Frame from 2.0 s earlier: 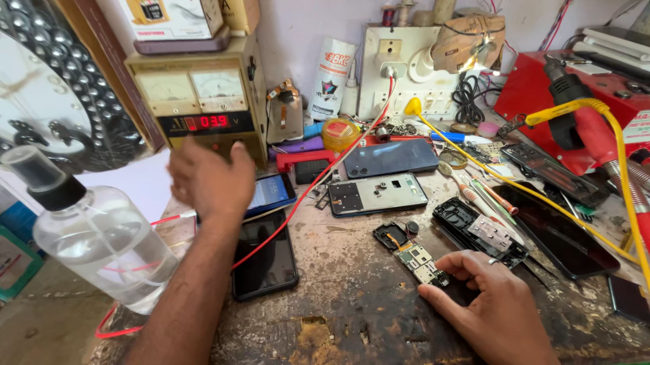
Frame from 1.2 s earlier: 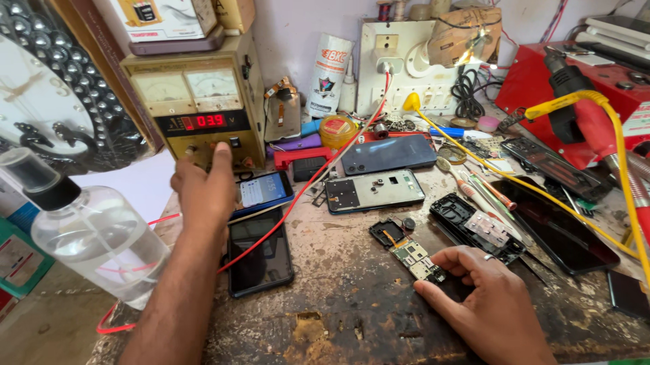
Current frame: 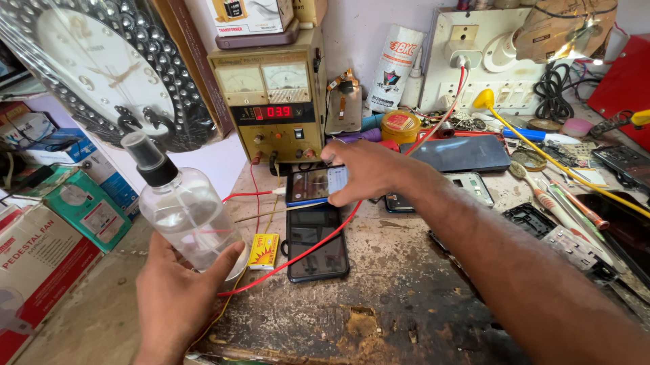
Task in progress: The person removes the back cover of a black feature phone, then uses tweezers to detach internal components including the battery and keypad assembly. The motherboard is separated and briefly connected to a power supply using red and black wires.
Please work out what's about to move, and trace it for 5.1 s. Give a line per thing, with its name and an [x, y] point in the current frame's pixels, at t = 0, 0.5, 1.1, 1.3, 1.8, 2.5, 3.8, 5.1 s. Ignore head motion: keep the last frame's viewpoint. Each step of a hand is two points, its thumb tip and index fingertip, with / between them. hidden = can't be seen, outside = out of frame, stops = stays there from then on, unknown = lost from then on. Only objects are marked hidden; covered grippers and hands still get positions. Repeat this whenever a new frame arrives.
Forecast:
blue smartphone: [317, 186] [328, 188] [322, 192] [323, 191] [348, 193] stops
thin yellow wire lead: [221, 309] [221, 309] [221, 309] [221, 309] [221, 309] [235, 275] [250, 122] [394, 123]
thin red wire lead: [256, 203] [256, 203] [256, 203] [256, 203] [242, 187] [253, 205] [239, 150] [347, 58]
left hand: [236, 248]/[186, 227] [235, 254]/[191, 225] [181, 187]/[191, 170] [229, 178]/[234, 177] [243, 192]/[243, 198] [242, 199]/[249, 193] [241, 140]/[250, 141] [360, 86]/[363, 89]
right hand: [336, 202]/[328, 157] [346, 206]/[336, 158] [342, 211]/[330, 162] [342, 213]/[332, 171] [269, 184]/[271, 183] [257, 192]/[266, 188] [239, 188]/[247, 186] [400, 98]/[363, 120]

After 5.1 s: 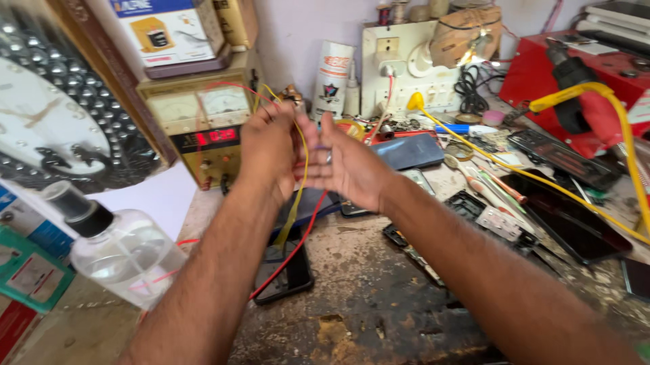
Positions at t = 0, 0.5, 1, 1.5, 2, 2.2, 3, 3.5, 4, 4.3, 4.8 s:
thin yellow wire lead: [303, 147] [344, 106] [357, 171] [326, 189] [341, 196] [340, 181] [356, 203] [374, 194] [363, 228] [354, 250] [340, 309]
thin red wire lead: [249, 91] [270, 98] [333, 174] [321, 202] [324, 207] [339, 197] [427, 274] [375, 227] [368, 244] [364, 288] [370, 271]
left hand: [289, 108]/[292, 110] [312, 86]/[313, 83] [400, 184]/[412, 185] [346, 188]/[363, 187] [384, 194]/[389, 187] [379, 185]/[382, 178] [420, 210]/[421, 206] [408, 218]/[423, 245] [405, 261]/[408, 257] [379, 336]/[362, 355] [503, 292]/[469, 261]
right hand: [326, 115]/[297, 139] [389, 132]/[346, 165] [402, 208]/[397, 229] [502, 324]/[488, 301] [515, 320]/[498, 282] [475, 331]/[453, 302] [489, 303]/[488, 271] [485, 281]/[480, 271] [486, 277]/[482, 265] [493, 281]/[492, 267] [491, 281]/[490, 263]

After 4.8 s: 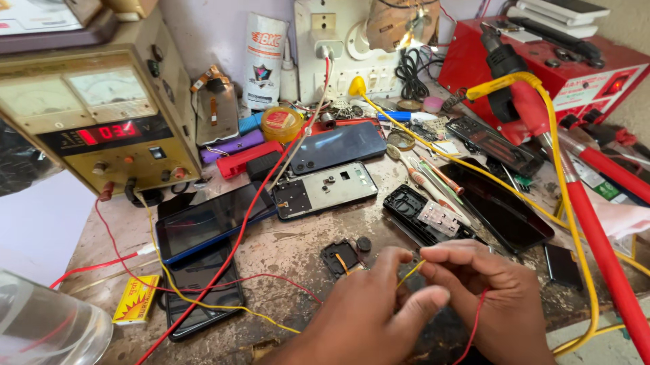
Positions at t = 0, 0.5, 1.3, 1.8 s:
thin yellow wire lead: [274, 321] [262, 327] [390, 286] [330, 249]
thin red wire lead: [300, 287] [295, 281] [281, 305] [245, 289]
left hand: [441, 294]/[408, 257] [439, 315]/[408, 252] [420, 312]/[404, 295] [344, 256]/[338, 269]
right hand: [430, 275]/[428, 256] [419, 244]/[413, 221] [423, 279]/[411, 268] [369, 335]/[396, 273]

